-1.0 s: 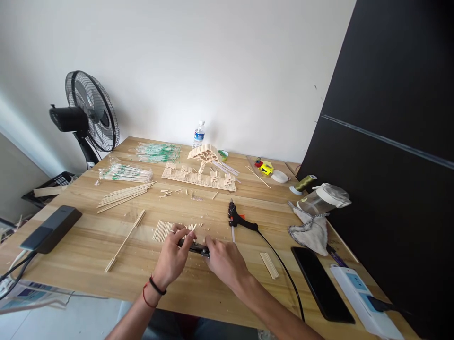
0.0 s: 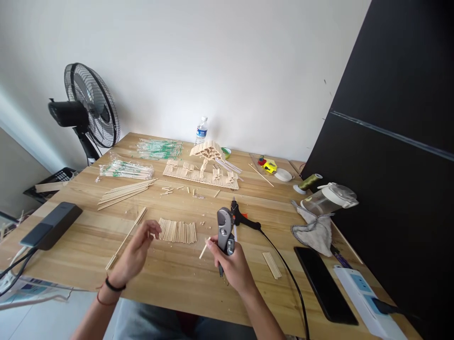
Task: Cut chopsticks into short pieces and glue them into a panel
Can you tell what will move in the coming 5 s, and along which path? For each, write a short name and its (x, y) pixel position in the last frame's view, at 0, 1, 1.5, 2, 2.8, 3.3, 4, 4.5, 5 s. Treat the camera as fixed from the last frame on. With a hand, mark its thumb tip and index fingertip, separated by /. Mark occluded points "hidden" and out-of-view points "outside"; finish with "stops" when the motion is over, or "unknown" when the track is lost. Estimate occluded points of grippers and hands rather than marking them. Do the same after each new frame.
gray hand cutter: (225, 235) (213, 220) (201, 214) (208, 220) (213, 228) (216, 228) (233, 239) (238, 248) (237, 245)
chopstick measuring guide with end stop: (126, 238) (126, 238) (126, 238) (126, 238) (126, 238) (126, 238) (126, 238) (126, 238) (138, 217)
partial wooden chopstick: (205, 247) (207, 239) (197, 233) stops
long wooden chopstick: hidden hidden hidden hidden hidden (127, 195) (204, 260) (212, 266) (210, 264)
left hand: (156, 233)/(160, 232) (149, 238)/(160, 218) (148, 236)/(162, 219) (152, 235)/(165, 218) (129, 207)/(129, 198) (120, 203)/(122, 201) (164, 234)/(165, 230) (153, 227)/(158, 223) (138, 219)/(134, 220)
right hand: (206, 238)/(206, 247) (208, 230)/(210, 237) (200, 227)/(199, 232) (201, 228)/(203, 236) (207, 234)/(211, 246) (208, 233)/(212, 245) (215, 236)/(212, 246) (223, 245)/(220, 253) (221, 243)/(219, 250)

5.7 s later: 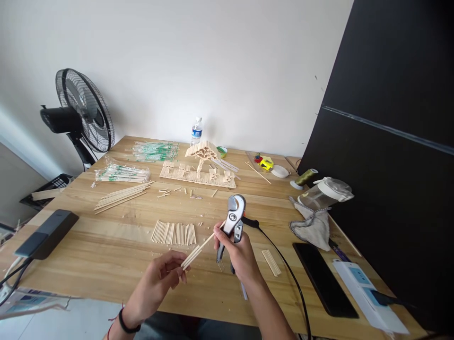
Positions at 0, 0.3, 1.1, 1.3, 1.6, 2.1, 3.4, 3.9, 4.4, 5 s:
gray hand cutter: (233, 223) (233, 223) (215, 236) (204, 243) (196, 252) (188, 236) (189, 252) (192, 251) (214, 248) (244, 255)
chopstick measuring guide with end stop: (184, 263) (186, 265) (174, 248) (177, 250) (175, 257) (168, 247) (113, 228) stops
long wooden chopstick: (204, 244) (205, 245) (196, 220) (203, 225) (210, 233) (193, 217) (193, 222) (185, 211) (200, 248) (225, 260)
left hand: (188, 268)/(191, 264) (190, 266)/(193, 262) (178, 248)/(176, 254) (180, 252)/(180, 256) (178, 256)/(182, 263) (174, 246)/(174, 253) (190, 234)/(193, 246) (184, 227)/(186, 236) (198, 262)/(197, 281) (147, 234)/(152, 225)
right hand: (214, 227)/(215, 232) (215, 226)/(215, 231) (210, 237)/(207, 237) (212, 249)/(202, 237) (209, 247)/(197, 239) (197, 244)/(194, 239) (197, 259)/(196, 251) (205, 259)/(201, 249) (195, 252)/(191, 258) (224, 257)/(225, 262)

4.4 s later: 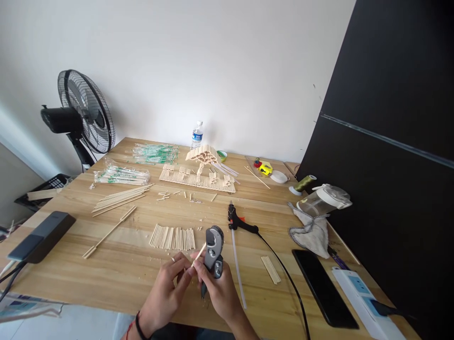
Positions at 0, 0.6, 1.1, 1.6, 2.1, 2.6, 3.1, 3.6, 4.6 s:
gray hand cutter: (214, 255) (244, 263) (245, 261) stops
long wooden chopstick: (199, 254) (225, 267) (227, 267) stops
short chopstick piece: hidden (149, 239) (153, 234) (156, 236) (140, 227) (144, 226) (153, 230) stops
left hand: (197, 269)/(196, 289) (146, 239)/(150, 229) (148, 228)/(153, 219) (150, 236)/(153, 234) (146, 231)/(149, 229) (149, 230)/(153, 231) (148, 242)/(151, 244) (148, 240)/(149, 248) (144, 226)/(151, 223)
right hand: (194, 259)/(190, 265) (224, 264)/(225, 269) stops

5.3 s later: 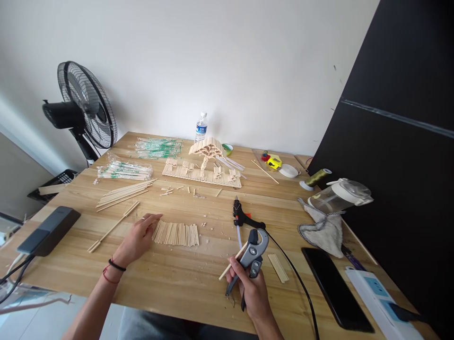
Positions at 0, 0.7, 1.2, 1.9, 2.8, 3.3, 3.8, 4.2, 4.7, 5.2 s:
gray hand cutter: (253, 255) (251, 255) (249, 251) (226, 238) (224, 244) (209, 259) (204, 262) (199, 244) (205, 241) (188, 251)
chopstick measuring guide with end stop: (114, 227) (119, 222) (141, 233) (195, 275) (190, 266) (186, 274) (180, 275) (179, 256) (132, 220) (121, 242)
long wooden chopstick: (233, 261) (232, 261) (230, 259) (205, 255) (204, 249) (209, 253) (203, 254) (196, 235) (197, 237) (186, 235)
left hand: (155, 224)/(164, 218) (136, 217)/(139, 208) (153, 228)/(147, 230) (201, 274)/(203, 291) (199, 261)/(190, 279) (194, 270)/(186, 292) (188, 270)/(181, 293) (185, 255)/(180, 271) (134, 217)/(134, 217) (188, 235)/(192, 248)
right hand: (231, 257)/(230, 261) (231, 258)/(230, 261) (229, 254)/(228, 259) (206, 247)/(208, 247) (206, 250)/(206, 254) (225, 262)/(212, 253) (221, 256)/(208, 250) (209, 251)/(207, 251) (213, 248)/(213, 248) (198, 260)/(196, 253)

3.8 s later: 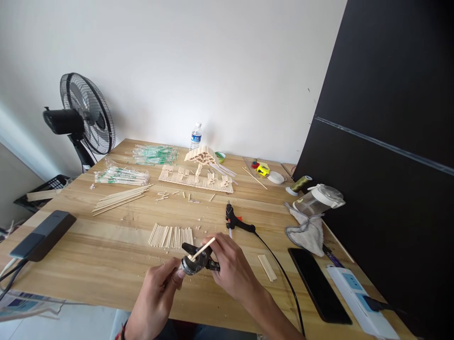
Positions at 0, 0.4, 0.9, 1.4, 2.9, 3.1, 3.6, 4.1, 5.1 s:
gray hand cutter: (199, 262) (194, 246) (199, 243) (184, 254) (226, 249) (231, 254) stops
chopstick measuring guide with end stop: (177, 271) (175, 255) (130, 223) (120, 243) stops
long wooden chopstick: (198, 253) (191, 237) (192, 239) (182, 237) (202, 264) (208, 268) stops
left hand: (184, 267)/(177, 290) (181, 254)/(176, 271) (132, 220)/(131, 221) (184, 236)/(187, 248) (149, 240)/(155, 237) (144, 225)/(147, 215) (147, 228)/(152, 219) (153, 231)/(156, 221) (153, 231)/(156, 230)
right hand: (215, 255)/(202, 249) (203, 252)/(202, 252) (207, 250)/(207, 250) (193, 262)/(191, 255) (205, 253)/(203, 261) (210, 256)/(210, 266) (214, 259)/(214, 269) stops

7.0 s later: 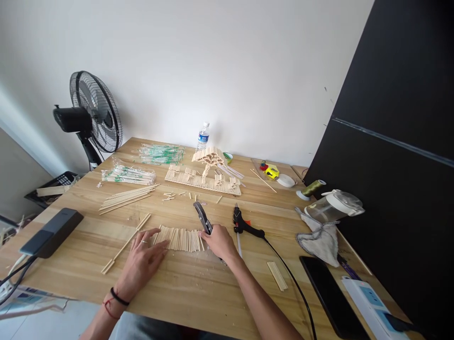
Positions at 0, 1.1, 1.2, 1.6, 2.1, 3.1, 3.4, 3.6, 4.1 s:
gray hand cutter: (204, 218) (229, 250) (228, 252) (238, 264) stops
left hand: (163, 248)/(170, 242) (167, 252)/(177, 236) (167, 252)/(177, 237) (167, 252)/(179, 236) (170, 253)/(182, 237) (171, 256)/(183, 240) (163, 246)/(170, 228) (157, 239)/(156, 222) (159, 238)/(160, 227)
right hand: (200, 232)/(204, 240) (215, 252)/(212, 269) (214, 255)/(210, 270) (219, 264)/(215, 277) stops

